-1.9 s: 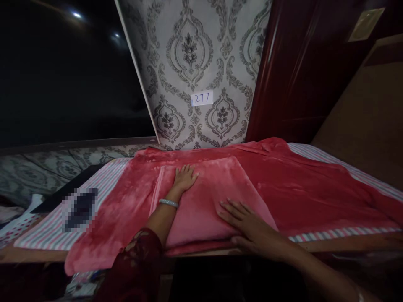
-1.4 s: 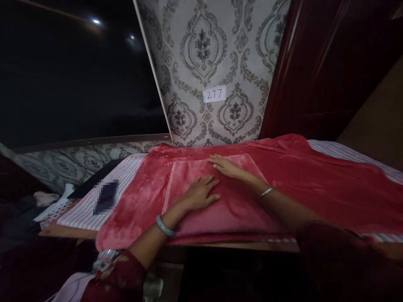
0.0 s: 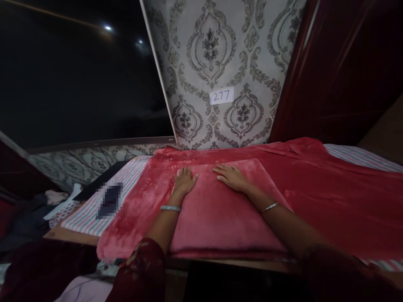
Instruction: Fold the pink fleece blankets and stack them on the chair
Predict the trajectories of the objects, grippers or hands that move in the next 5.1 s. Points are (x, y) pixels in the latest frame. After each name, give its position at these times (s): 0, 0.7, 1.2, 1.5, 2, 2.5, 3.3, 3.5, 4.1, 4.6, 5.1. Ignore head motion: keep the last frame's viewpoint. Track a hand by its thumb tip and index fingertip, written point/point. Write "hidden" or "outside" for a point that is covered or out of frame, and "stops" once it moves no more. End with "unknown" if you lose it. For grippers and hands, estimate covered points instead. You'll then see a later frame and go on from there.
left hand: (196, 175)/(190, 168) (193, 173)/(189, 167) (194, 173)/(189, 167) (194, 172)/(189, 166) (195, 172)/(189, 166) (198, 173)/(194, 164) (207, 261)/(217, 236) (206, 243)/(215, 232) (209, 177)/(202, 168) (206, 177)/(206, 170) (207, 178)/(205, 168)
right hand: (218, 176)/(214, 169) (240, 166)/(240, 162) (245, 172)/(245, 165) (263, 190)/(260, 178) (260, 215)/(253, 197) (272, 203)/(260, 190) (235, 194)/(231, 181) (235, 194)/(231, 182) (233, 189)/(227, 179) (206, 233)/(195, 213) (223, 247)/(208, 229)

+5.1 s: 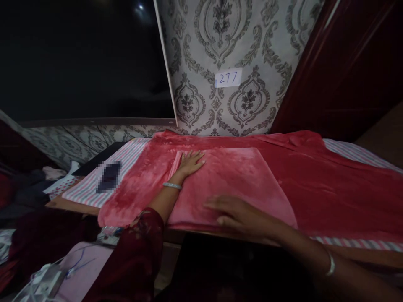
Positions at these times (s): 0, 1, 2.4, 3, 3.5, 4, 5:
left hand: (204, 162)/(203, 154) (219, 157)/(222, 153) (246, 156)/(249, 152) (215, 159)/(219, 156) (216, 162)/(221, 158) (192, 161)/(196, 155) (193, 159)/(193, 153)
right hand: (215, 220)/(202, 206) (233, 215)/(219, 196) (268, 256)/(250, 220) (213, 191)/(206, 176) (228, 258)/(209, 228) (189, 192)/(182, 176) (213, 185)/(205, 171)

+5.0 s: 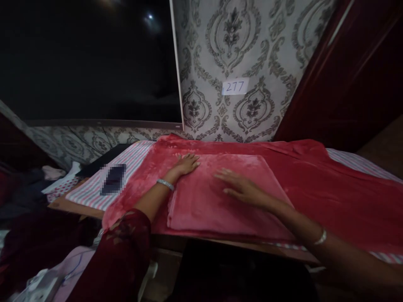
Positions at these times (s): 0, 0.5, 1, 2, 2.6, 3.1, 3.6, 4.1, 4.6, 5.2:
folded pink fleece blanket: (227, 192) (227, 192) (227, 192) (230, 189) (246, 154) (234, 184) (230, 183) stops
left hand: (200, 163)/(199, 157) (211, 165)/(207, 157) (202, 162)/(198, 156) (191, 148)/(187, 151) (175, 162)/(171, 153) (171, 190)/(179, 184) (196, 205)/(199, 190) (194, 195)/(199, 190) (230, 170)/(224, 159) (207, 172)/(199, 162)
right hand: (222, 190)/(213, 176) (240, 163)/(240, 157) (245, 161)/(245, 157) (257, 154)/(256, 160) (308, 171)/(310, 164) (292, 201)/(280, 193) (250, 208)/(240, 191) (257, 193)/(245, 186) (237, 166)/(235, 159) (237, 167)/(235, 159)

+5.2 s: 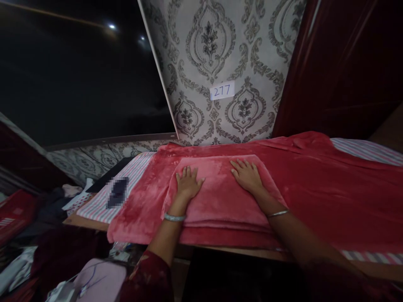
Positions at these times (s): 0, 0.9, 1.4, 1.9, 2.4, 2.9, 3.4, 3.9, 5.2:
left hand: (203, 177)/(195, 168) (200, 161)/(196, 161) (189, 156)/(183, 154) (245, 192)/(237, 177) (178, 190)/(170, 180) (231, 161)/(230, 153) (207, 163)/(203, 159) (186, 164)/(184, 161) (216, 201)/(215, 183)
right hand: (233, 169)/(232, 162) (235, 163)/(235, 159) (235, 162)/(236, 158) (236, 163)/(237, 158) (236, 162)/(236, 158) (241, 163)/(239, 158) (241, 165)/(238, 160) (236, 165)/(235, 158) unknown

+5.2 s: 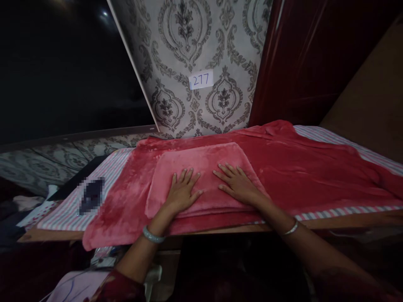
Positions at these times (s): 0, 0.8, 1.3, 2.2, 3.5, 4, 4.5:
left hand: (200, 191)/(199, 174) (178, 160)/(174, 152) (178, 159)/(173, 154) (177, 159)/(173, 155) (197, 156)/(192, 153) (172, 167)/(164, 161) (203, 188)/(197, 174)

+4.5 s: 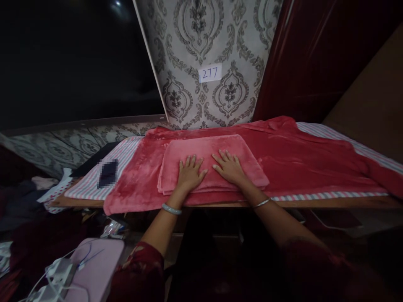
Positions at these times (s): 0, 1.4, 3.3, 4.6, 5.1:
folded pink fleece blanket: (209, 163) (209, 163) (213, 171) (208, 152) (215, 164)
left hand: (206, 171)/(202, 159) (199, 189)/(197, 173) (164, 201)/(168, 180) (149, 163)/(149, 153) (158, 120)/(156, 119)
right hand: (213, 167)/(212, 156) (236, 166)/(234, 158) unknown

